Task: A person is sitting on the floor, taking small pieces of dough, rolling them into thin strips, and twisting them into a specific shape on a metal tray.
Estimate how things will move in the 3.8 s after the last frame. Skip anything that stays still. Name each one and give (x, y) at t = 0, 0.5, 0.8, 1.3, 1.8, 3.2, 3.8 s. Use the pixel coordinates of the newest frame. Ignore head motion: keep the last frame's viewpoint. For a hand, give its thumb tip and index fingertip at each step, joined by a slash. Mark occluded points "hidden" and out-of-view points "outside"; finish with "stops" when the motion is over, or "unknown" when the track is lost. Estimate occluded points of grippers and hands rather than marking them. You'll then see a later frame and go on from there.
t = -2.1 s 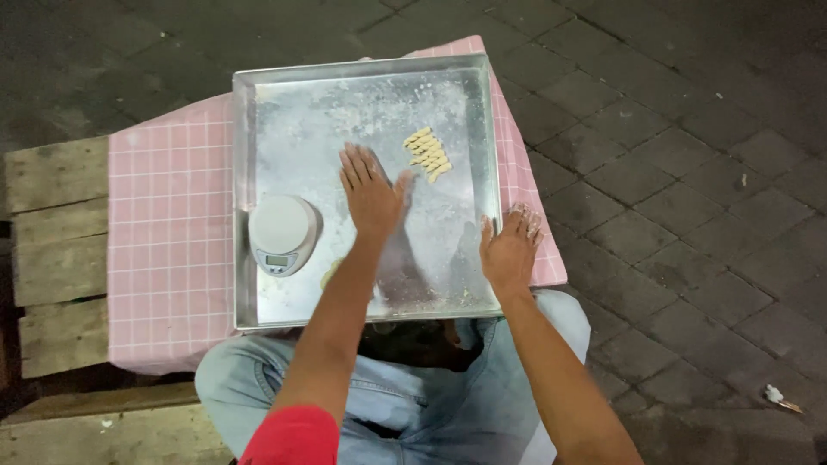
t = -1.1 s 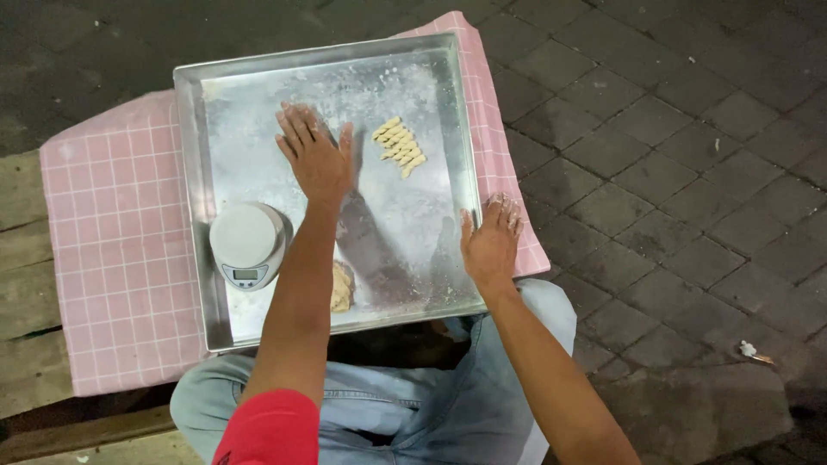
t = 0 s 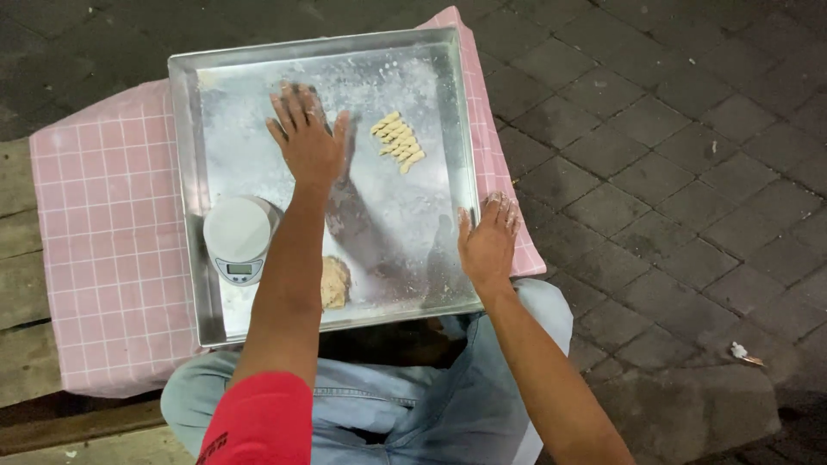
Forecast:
left hand: (347, 117)/(302, 91) (406, 222)/(343, 194) (374, 173)/(329, 150) (345, 132)/(295, 113) (427, 232)/(381, 185) (393, 171)/(347, 136) (408, 216)/(357, 182)

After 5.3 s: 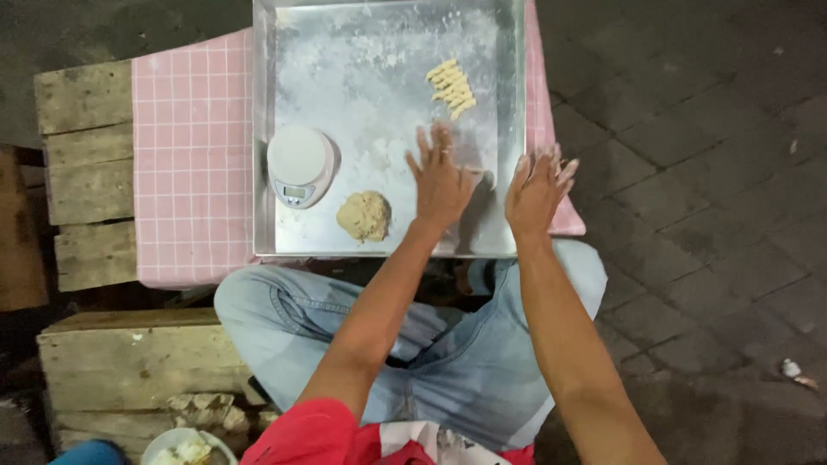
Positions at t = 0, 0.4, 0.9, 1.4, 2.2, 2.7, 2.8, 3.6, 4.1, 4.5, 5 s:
small dough strip: (473, 171) (465, 177) (456, 186) (450, 174) (446, 160) (447, 175) (447, 167) (440, 161) (441, 166) (443, 162) (436, 156)
left hand: (467, 167)/(444, 128) (452, 205)/(458, 166) (440, 204)/(433, 177) (435, 171)/(428, 167) (443, 203)/(428, 164) (431, 180)/(422, 179) (431, 168)/(422, 169) (441, 195)/(426, 157) (417, 185)/(409, 159) (421, 162)/(417, 158) (437, 188)/(425, 150)
right hand: (521, 158)/(546, 148) (446, 192)/(463, 160) (467, 200)/(468, 183) (465, 178)/(464, 170) (445, 195)/(464, 163) (463, 173)/(464, 165) (465, 167)/(465, 163) (437, 193)/(454, 161) (462, 187)/(467, 165) (458, 167)/(463, 157) (432, 186)/(449, 154)

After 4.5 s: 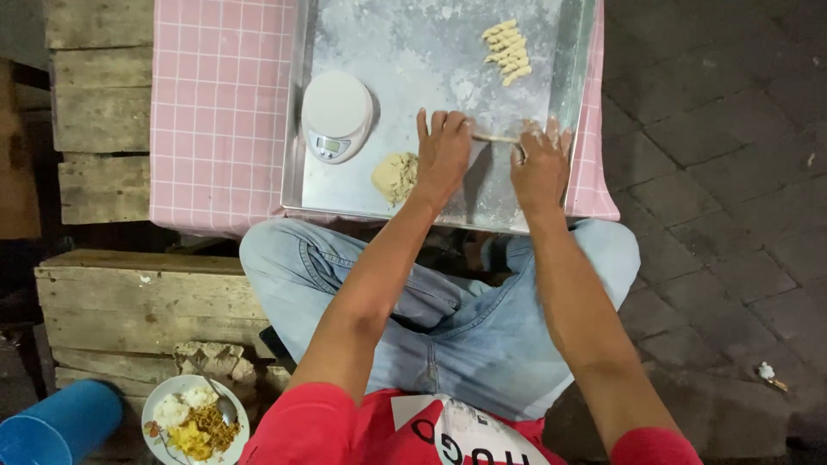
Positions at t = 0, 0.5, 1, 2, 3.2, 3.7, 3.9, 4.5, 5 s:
small dough strip: (494, 137) (487, 130) (481, 131) (494, 176) (481, 242) (475, 234) stops
left hand: (469, 134)/(465, 130) (480, 164)/(474, 122) (475, 168)/(461, 131) (492, 173)/(486, 174) (477, 255)/(478, 237) (468, 249)/(471, 232) (469, 250)/(472, 234) (477, 247)/(469, 219) (476, 247)/(472, 229)
right hand: (508, 144)/(516, 134) (481, 160)/(501, 129) (485, 173)/(506, 147) (517, 193)/(517, 185) (495, 238)/(492, 229) (481, 241)/(488, 224) (480, 241)/(484, 226) (477, 248)/(476, 237) (480, 246)/(477, 240)

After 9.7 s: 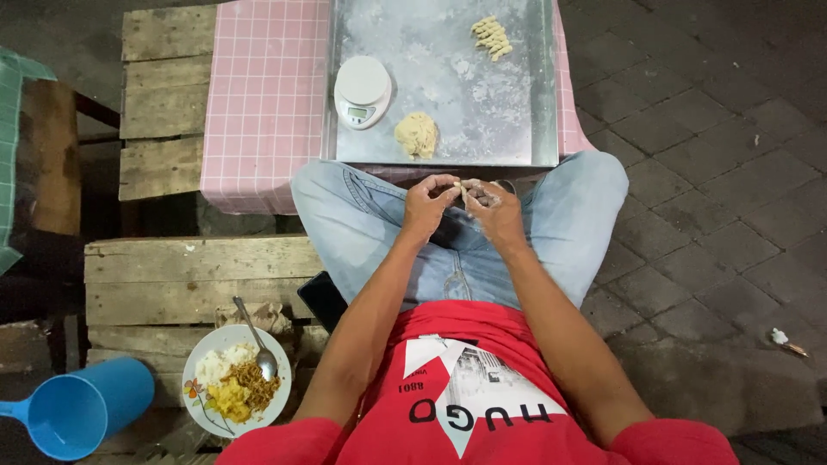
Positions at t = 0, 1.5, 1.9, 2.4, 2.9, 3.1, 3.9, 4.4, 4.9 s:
small dough strip: (461, 190) (463, 186) (465, 190) (467, 193) (481, 192) stops
right hand: (465, 198)/(467, 182) (461, 199)/(465, 181) (462, 200)/(465, 185) (468, 200)/(473, 185) (480, 194)/(486, 180) (482, 195)/(488, 177) (490, 191)/(492, 179) stops

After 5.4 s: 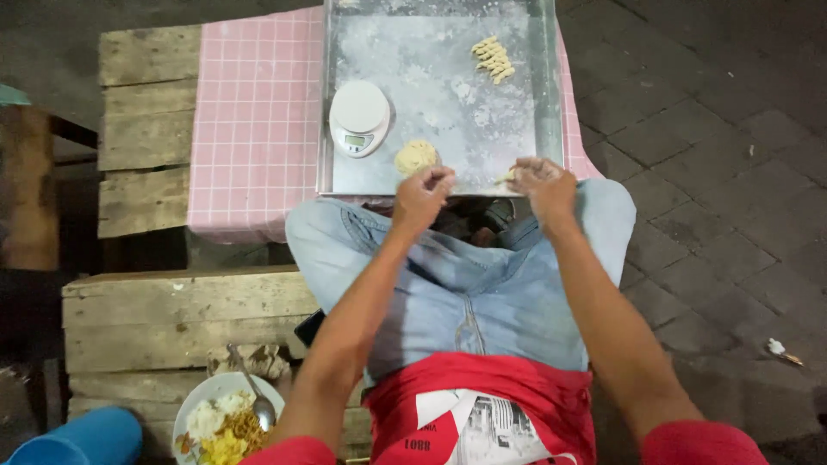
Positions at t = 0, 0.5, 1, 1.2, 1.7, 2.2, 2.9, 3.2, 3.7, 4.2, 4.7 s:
small dough strip: (508, 177) (488, 76) (493, 67) (491, 71) (502, 65) stops
large dough lump: (416, 159) (416, 159) (416, 159) (416, 159) (410, 157) (387, 169) (381, 143) (400, 126) (399, 152) (414, 161) (422, 161)
left hand: (453, 179)/(450, 173) (407, 140)/(406, 138) (400, 130)/(402, 130) (402, 137)/(401, 136) (420, 143)/(407, 117) (407, 166)/(390, 139) (413, 129)/(398, 125) (430, 111)/(417, 98) (433, 131)/(418, 132) (446, 141)/(426, 131) (463, 148)/(433, 130)
right hand: (517, 174)/(519, 162) (502, 78)/(506, 70) (506, 89)/(512, 70) (506, 87)/(510, 74) (503, 106)/(518, 86) (501, 133)/(538, 112) (503, 130)/(536, 118) (500, 131)/(532, 121) (508, 131)/(539, 125) (515, 126)/(540, 123) (516, 133)/(543, 130)

